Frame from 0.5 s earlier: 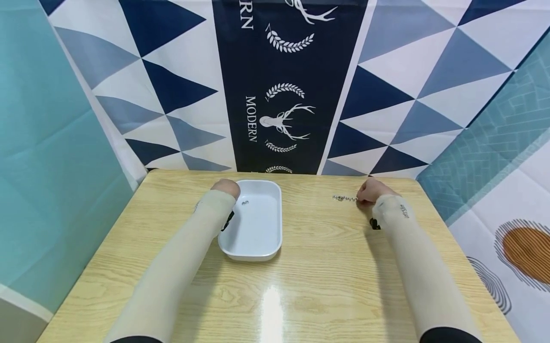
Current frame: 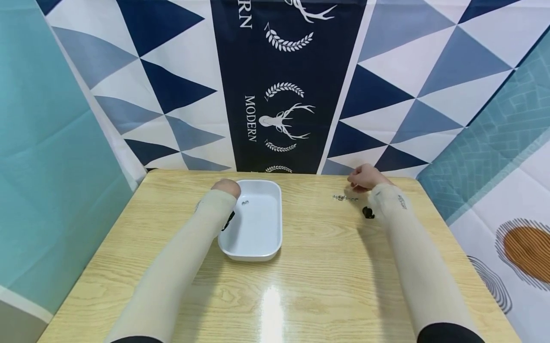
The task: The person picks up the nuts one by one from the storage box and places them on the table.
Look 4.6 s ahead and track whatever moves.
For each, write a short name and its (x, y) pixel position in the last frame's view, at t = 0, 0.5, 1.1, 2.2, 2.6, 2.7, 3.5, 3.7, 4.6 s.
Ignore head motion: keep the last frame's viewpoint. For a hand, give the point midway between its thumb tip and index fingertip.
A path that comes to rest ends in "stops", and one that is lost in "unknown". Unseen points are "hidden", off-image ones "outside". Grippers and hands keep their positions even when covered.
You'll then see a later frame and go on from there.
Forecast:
right hand: (358, 181) (329, 170) (296, 171) (261, 192) (258, 197) (257, 198) (257, 205) (257, 205) (270, 186)

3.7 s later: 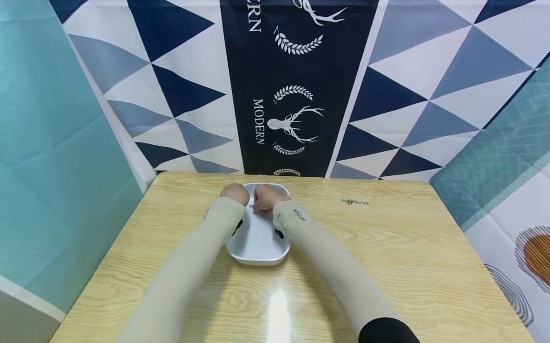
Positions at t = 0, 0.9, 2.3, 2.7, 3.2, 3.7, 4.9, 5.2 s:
small metal nut: (255, 207) hidden hidden (337, 202) stops
right hand: (265, 208) (278, 189) (349, 195) (348, 201) (350, 201) (343, 188) (288, 178) (279, 184)

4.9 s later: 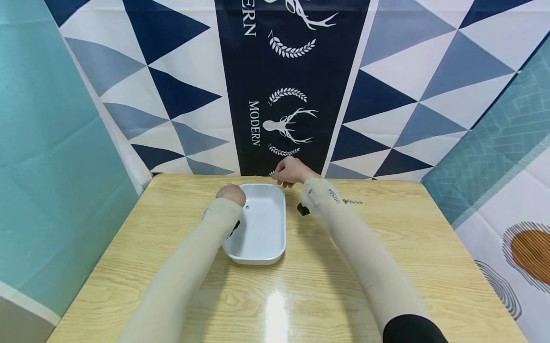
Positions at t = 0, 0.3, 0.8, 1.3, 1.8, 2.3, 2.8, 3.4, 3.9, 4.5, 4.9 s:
right hand: (283, 178) (275, 184) (262, 196) (258, 203) (258, 207) (260, 207) (263, 204) (279, 192) (310, 183) (336, 193) (339, 199)

